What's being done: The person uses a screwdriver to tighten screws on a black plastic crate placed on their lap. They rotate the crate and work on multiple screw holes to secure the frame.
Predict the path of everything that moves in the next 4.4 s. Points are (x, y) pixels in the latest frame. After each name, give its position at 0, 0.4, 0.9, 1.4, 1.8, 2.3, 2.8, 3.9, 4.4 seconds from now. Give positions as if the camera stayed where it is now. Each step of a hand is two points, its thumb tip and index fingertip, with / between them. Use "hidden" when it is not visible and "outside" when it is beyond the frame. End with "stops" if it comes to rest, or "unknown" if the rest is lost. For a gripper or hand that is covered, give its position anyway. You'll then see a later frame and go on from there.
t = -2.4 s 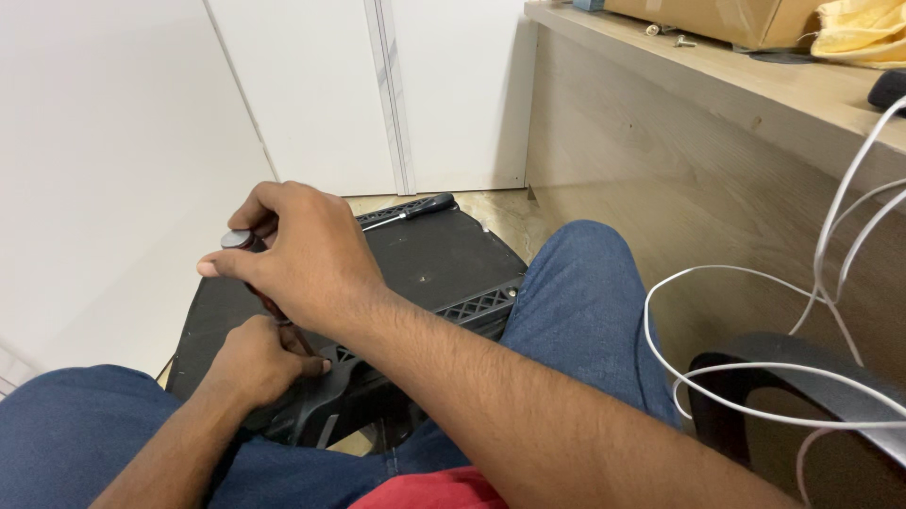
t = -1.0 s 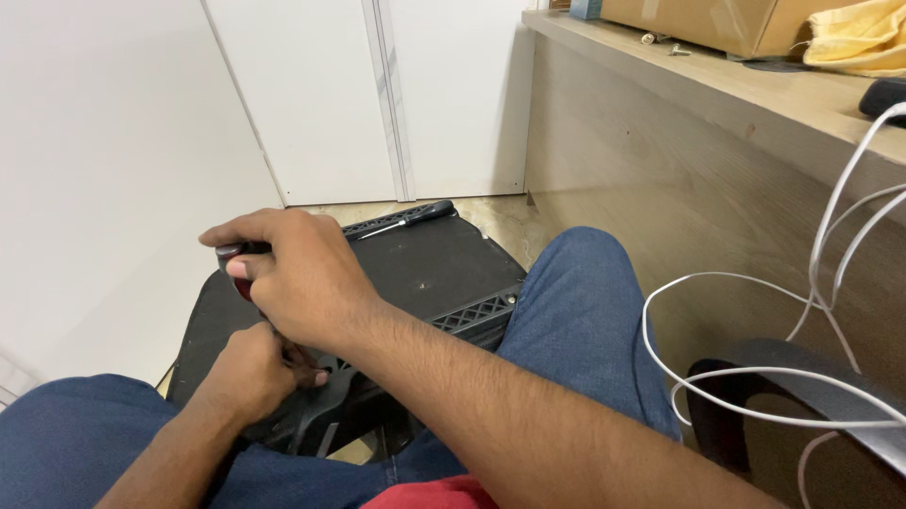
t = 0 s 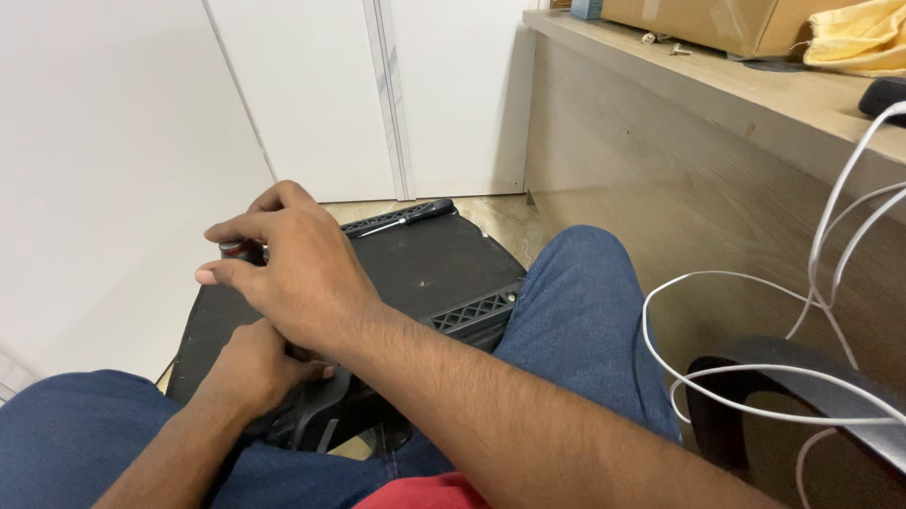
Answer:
red and black screwdriver with silver cap: (245, 256) (238, 276) (246, 254) (245, 258) (239, 276) (244, 275) (239, 259) (227, 268) (242, 264)
left hand: (326, 372)/(310, 360) (327, 369)/(311, 355) (324, 377)/(307, 358) (317, 368)/(308, 359) (324, 366)/(311, 353) (326, 366)/(311, 341) (325, 364)/(315, 356) (323, 368)/(308, 353) (320, 360)/(315, 335)
right hand: (204, 273)/(220, 244) (234, 254)/(202, 235) (220, 266)/(216, 248) (202, 275)/(219, 252) (233, 251)/(202, 234) (251, 251)/(210, 226) (234, 271)/(208, 255) (236, 258)/(200, 236) (207, 288)/(228, 258)

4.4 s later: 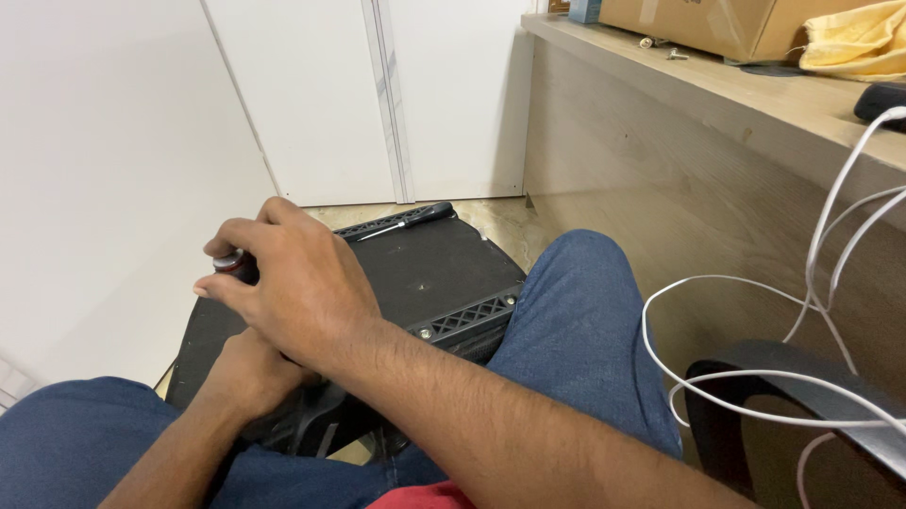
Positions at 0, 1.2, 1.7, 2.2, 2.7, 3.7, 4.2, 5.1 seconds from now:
red and black screwdriver with silver cap: (241, 269) (244, 272) (234, 277) (241, 283) (230, 277) (241, 276) (242, 278) (231, 288)
left hand: (319, 364)/(313, 339) (318, 365)/(312, 345) (313, 354)/(314, 334) (325, 351)/(325, 319) (314, 353)/(315, 335) (316, 353)/(316, 333) (312, 358)/(309, 335) (317, 349)/(319, 331)
right hand: (205, 293)/(226, 262) (218, 294)/(224, 267) (216, 288)/(199, 265) (219, 284)/(190, 260) (199, 294)/(210, 275) (211, 295)/(219, 264) (207, 297)/(214, 266) (221, 311)/(194, 253)

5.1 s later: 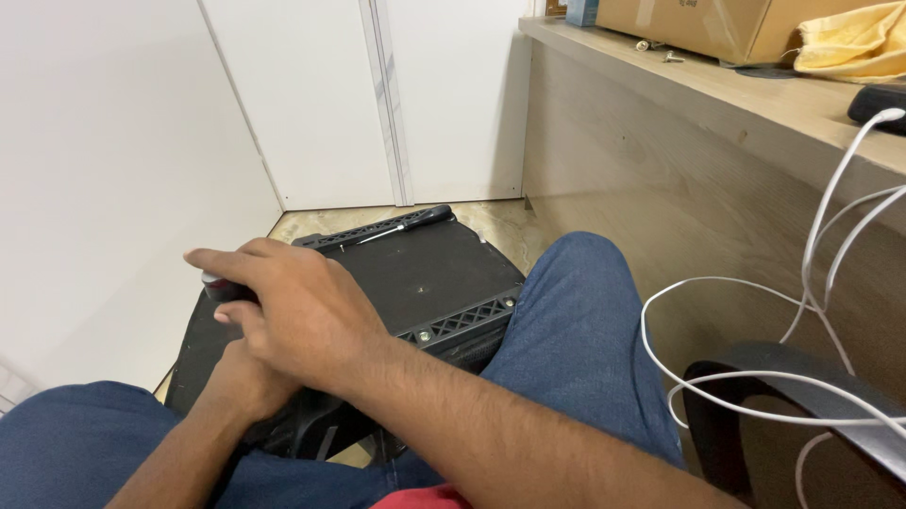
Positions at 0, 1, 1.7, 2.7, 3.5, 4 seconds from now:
red and black screwdriver with silver cap: (229, 291) (230, 293) (225, 295) (236, 285) (225, 299) (203, 301)
left hand: (315, 351)/(317, 333) (319, 346)/(321, 317) (318, 346)/(322, 316) (315, 357)/(321, 340) (309, 355)/(307, 342) (311, 346)/(314, 321)
right hand: (219, 314)/(193, 257) (234, 305)/(168, 239) (217, 310)/(179, 250) (243, 292)/(195, 242) (201, 334)/(184, 255) (204, 322)/(178, 272)

